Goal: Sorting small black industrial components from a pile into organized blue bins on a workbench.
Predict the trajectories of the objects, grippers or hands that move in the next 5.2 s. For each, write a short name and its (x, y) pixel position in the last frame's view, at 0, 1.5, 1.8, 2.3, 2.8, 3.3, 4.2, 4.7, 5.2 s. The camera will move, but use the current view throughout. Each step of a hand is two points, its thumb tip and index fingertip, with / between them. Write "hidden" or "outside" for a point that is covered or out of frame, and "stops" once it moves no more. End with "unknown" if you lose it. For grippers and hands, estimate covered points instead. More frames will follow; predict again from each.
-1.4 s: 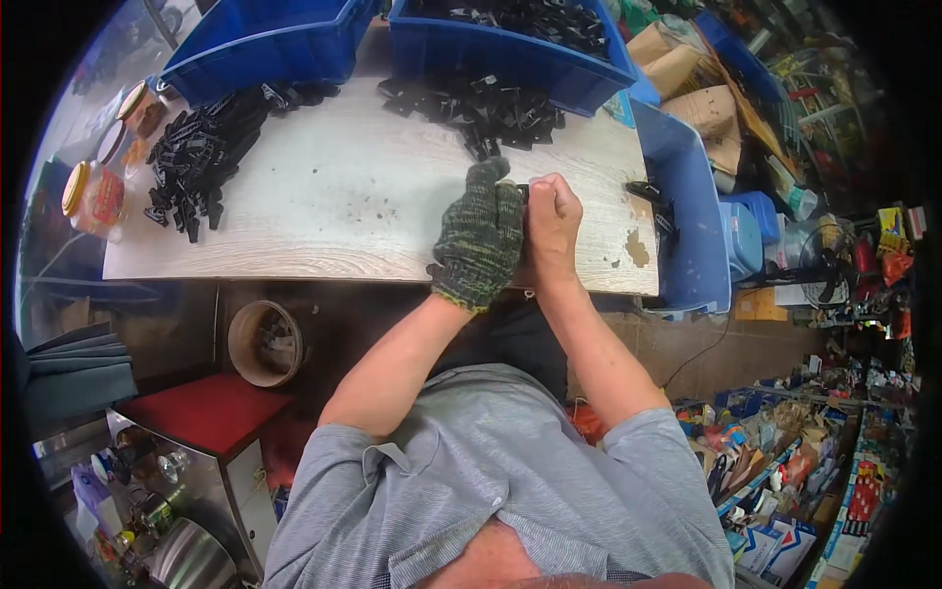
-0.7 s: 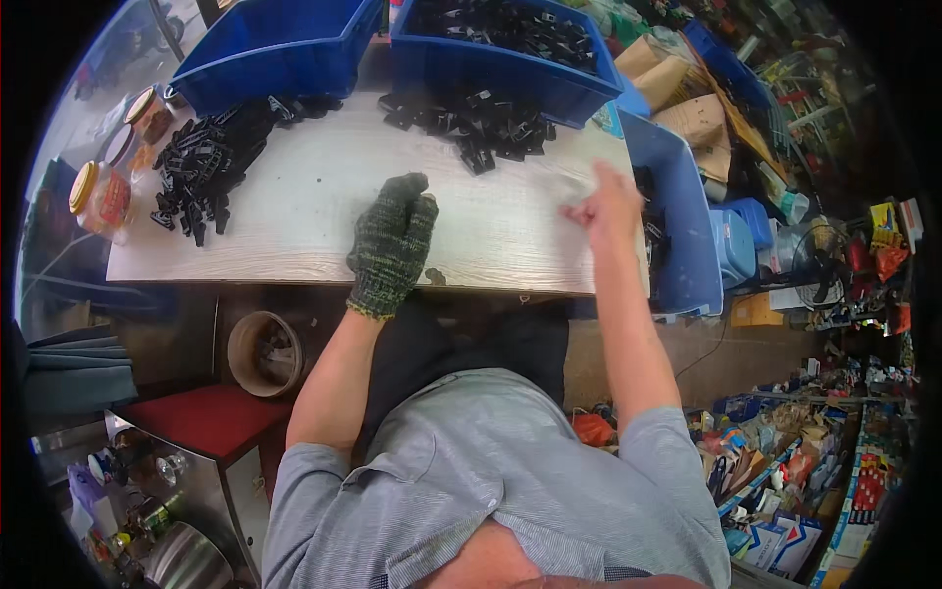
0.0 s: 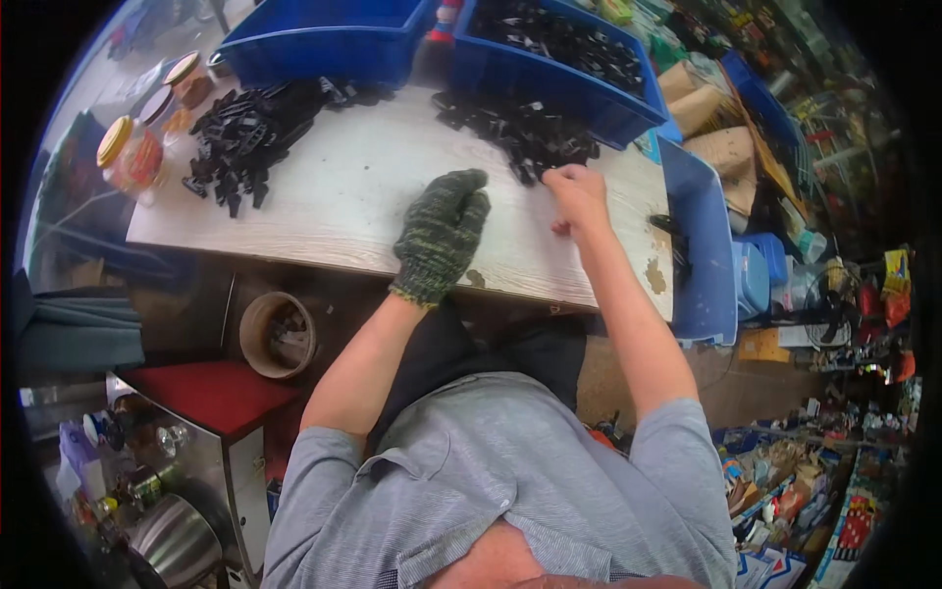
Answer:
small black clip lever: (549, 174) (530, 195) (529, 196) (528, 196) (527, 195) (531, 197) (612, 192) hidden hidden
long black clip body: hidden hidden hidden (385, 153) (416, 166) (520, 209) (604, 192) hidden hidden
long black clip body: hidden hidden hidden (404, 137) (404, 137) (404, 137) (419, 142) (428, 144) (453, 158)
left hand: (477, 197)/(479, 177) (407, 138)/(411, 111) (413, 146)/(414, 126) (372, 143)/(372, 129) (400, 172)/(399, 152) (498, 210)/(501, 197) (417, 140)/(414, 123) (421, 158)/(420, 151) (448, 172)/(459, 155)
right hand: (548, 174)/(548, 181) (544, 180)/(532, 205) (543, 179)/(531, 205) (541, 181)/(528, 203) (542, 183)/(527, 202) (545, 185)/(531, 203) (627, 188)/(611, 203) (579, 175)/(581, 191) (520, 176)/(535, 184)

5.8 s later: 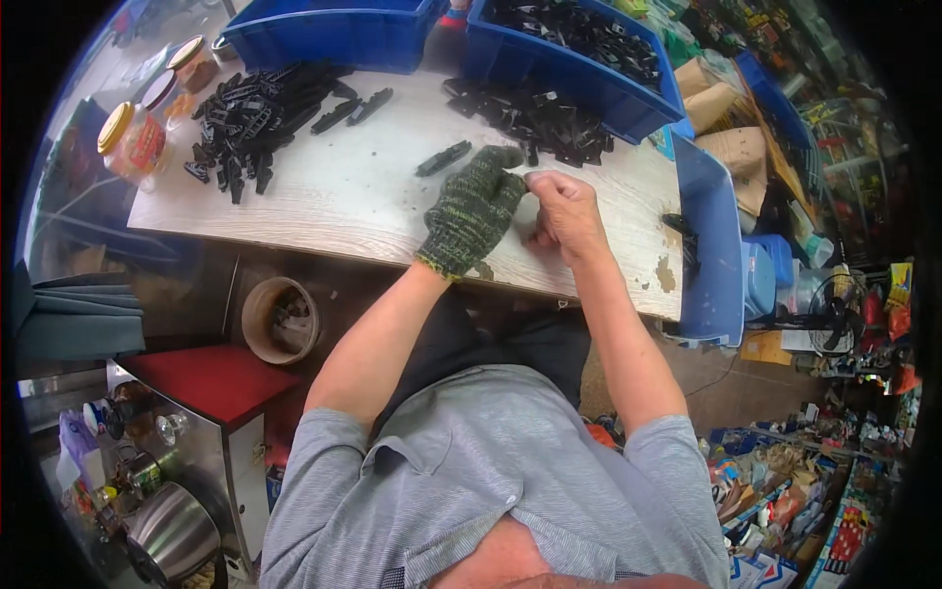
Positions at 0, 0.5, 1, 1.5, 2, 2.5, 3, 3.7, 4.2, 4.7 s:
long black clip body: (443, 159) (457, 149) (528, 196) (542, 199) (635, 176) hidden hidden hidden hidden hidden
small black clip lever: (525, 181) (522, 189) (544, 181) (544, 187) (647, 184) hidden hidden hidden hidden hidden
long black clip body: (369, 106) (369, 106) (369, 106) (369, 106) (406, 110) (441, 116) (449, 131) (431, 138) (480, 163) (529, 191)
small black clip lever: hidden hidden hidden hidden hidden hidden (599, 158) (554, 185) (539, 186) (558, 182)
left hand: (518, 182)/(517, 160) (466, 158)/(456, 142) (500, 201)/(501, 181) (527, 196)/(526, 168) (400, 107)/(393, 87) (432, 140)/(444, 117) (444, 129)/(449, 114) (534, 178)/(539, 171) (463, 150)/(452, 129) (501, 199)/(503, 180)
right hand: (532, 177)/(524, 190) (528, 174)/(522, 191) (560, 171)/(542, 184) (560, 176)/(548, 200) (658, 184)/(638, 189) (606, 144)/(600, 158) (595, 146)/(591, 156) (561, 171)/(545, 182) (554, 171)/(540, 191) (577, 169)/(553, 186)

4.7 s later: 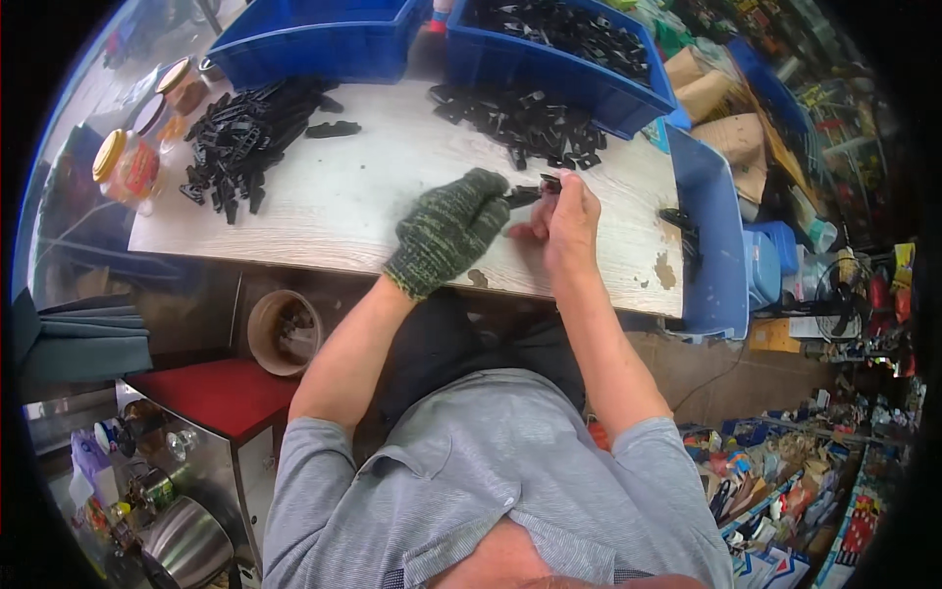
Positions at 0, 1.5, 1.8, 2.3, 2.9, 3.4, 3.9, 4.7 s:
long black clip body: (521, 196) (686, 179) hidden hidden hidden hidden hidden hidden
long black clip body: (333, 130) (371, 121) (407, 142) (392, 153) (392, 153) (465, 162) (525, 195) (539, 204)
small black clip lever: hidden hidden hidden (562, 170) (526, 185) (540, 185) (537, 188) (551, 196)
left hand: (493, 205)/(495, 185) (382, 142)/(368, 126) (396, 153)/(399, 139) (490, 188)/(484, 172) (511, 202)/(505, 192) (452, 176)/(443, 166) (501, 202)/(502, 183) (518, 195)/(507, 175)
right hand: (569, 170)/(546, 188) (686, 181)/(673, 189) (586, 143)/(587, 152) (566, 154)/(565, 162) (529, 170)/(525, 194) (555, 173)/(542, 192) (553, 178)/(541, 197) (566, 184)/(554, 199)

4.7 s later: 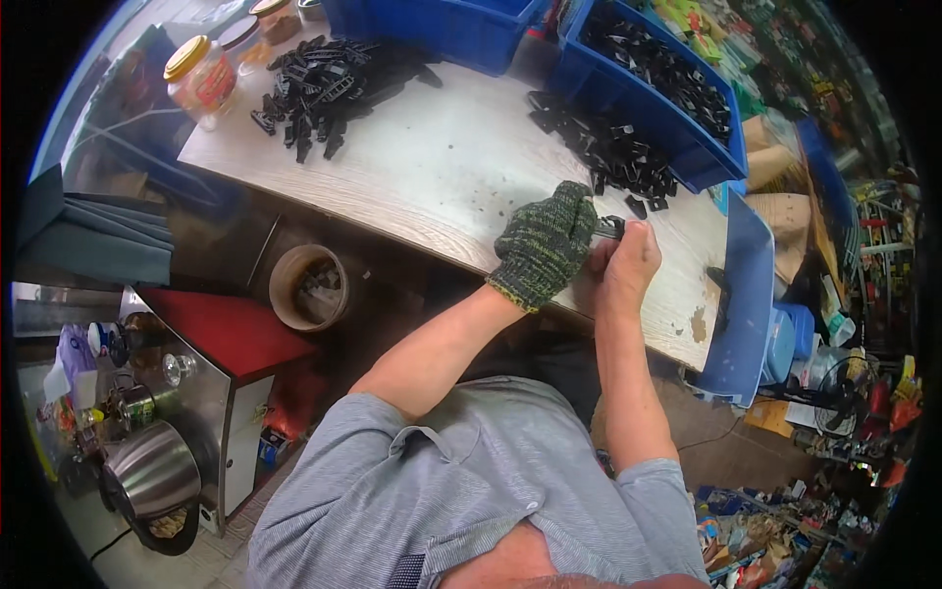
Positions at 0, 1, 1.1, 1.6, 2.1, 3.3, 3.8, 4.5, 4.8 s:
long black clip body: (606, 228) (600, 211) (615, 217) (619, 221) (681, 243) hidden hidden hidden hidden
small black clip lever: (618, 224) (609, 211) (624, 218) (628, 220) (691, 246) hidden hidden hidden hidden
small black clip lever: (636, 206) (636, 206) (636, 206) (636, 206) (636, 206) (634, 197) (631, 190) (614, 223) (600, 229)
left hand: (589, 215)/(582, 193) (588, 224)/(594, 201) (589, 219)/(595, 199) (598, 217)/(601, 205) (593, 219)/(594, 206) (604, 224)/(604, 209) (595, 222)/(595, 205) (607, 216)/(612, 195) (584, 207)/(580, 184)
right hand: (635, 217)/(620, 228) (617, 215)/(608, 210) (613, 221)/(608, 204) (620, 227)/(608, 216) (702, 245)/(688, 253) (629, 203)/(637, 207) (621, 192)/(629, 201) (619, 215)/(612, 232) (607, 212)/(597, 227)

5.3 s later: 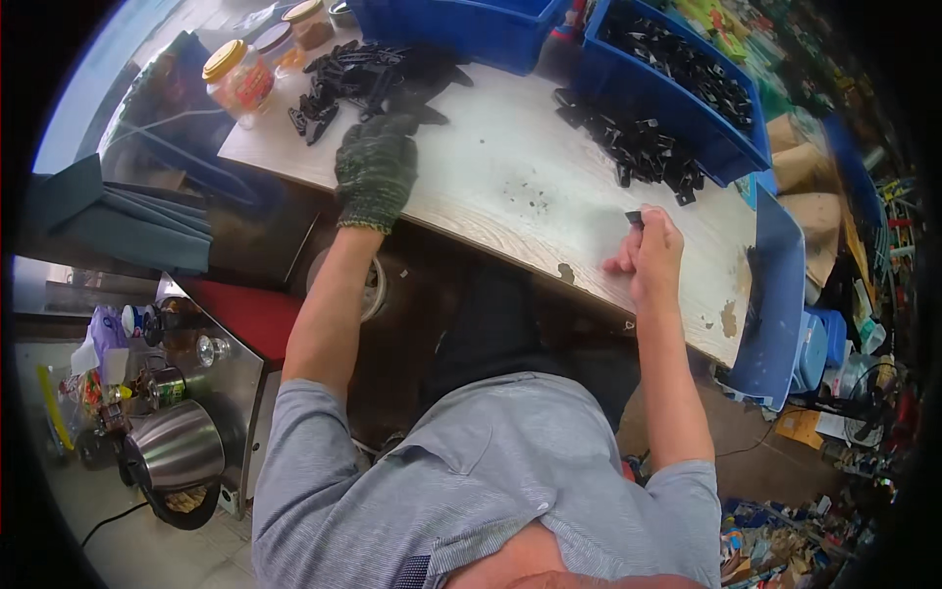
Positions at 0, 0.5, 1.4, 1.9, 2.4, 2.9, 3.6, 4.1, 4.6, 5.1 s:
long black clip body: hidden hidden (545, 156) (572, 143) (550, 197) (631, 227) (632, 225) (639, 229) (635, 228) (631, 225)
long black clip body: hidden (511, 132) (526, 104) stops
left hand: (410, 140)/(409, 125) (488, 148)/(480, 138) (544, 160)/(539, 138) (574, 191)/(584, 149) (546, 207)/(549, 188) (623, 227)/(625, 215) (621, 209)/(622, 208) (634, 218)/(632, 208) (628, 234)/(628, 218) (625, 236)/(625, 210)
right hand: (647, 205)/(634, 218) (649, 205)/(634, 225) (648, 206)/(635, 222) (657, 207)/(639, 221) (656, 202)/(636, 220) (661, 205)/(638, 217) (657, 207)/(643, 237) (655, 210)/(647, 243) (654, 216)/(645, 247) (660, 214)/(638, 237)

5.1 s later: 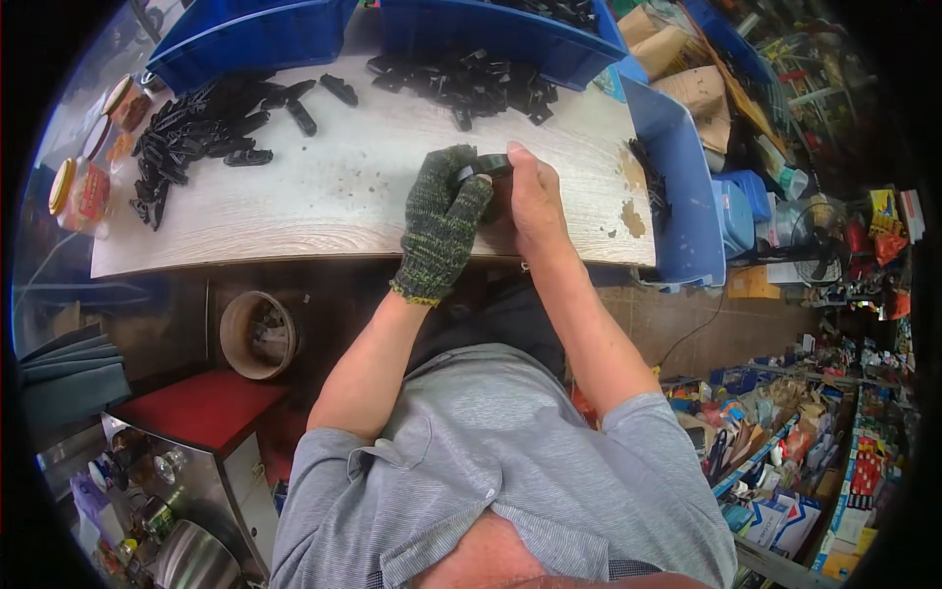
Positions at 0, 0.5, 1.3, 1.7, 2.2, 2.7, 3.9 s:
small black clip lever: (500, 161) (503, 169) (647, 149) hidden hidden hidden hidden
long black clip body: (484, 166) (487, 174) (638, 143) hidden hidden hidden hidden
small black clip lever: (540, 113) (540, 113) (540, 113) (540, 113) (541, 115) (525, 154) (517, 151)
left hand: (482, 180)/(473, 154) (489, 190)/(479, 165) (499, 200)/(495, 173) (507, 208)/(503, 179) (509, 203)/(503, 173) (513, 154)/(512, 134) (351, 113)/(346, 104)
right hand: (512, 143)/(498, 176) (518, 152)/(501, 174) (662, 145)/(639, 154) (583, 124)/(581, 127) (545, 125)/(548, 124) (525, 146)/(525, 157) (535, 139)/(524, 162)

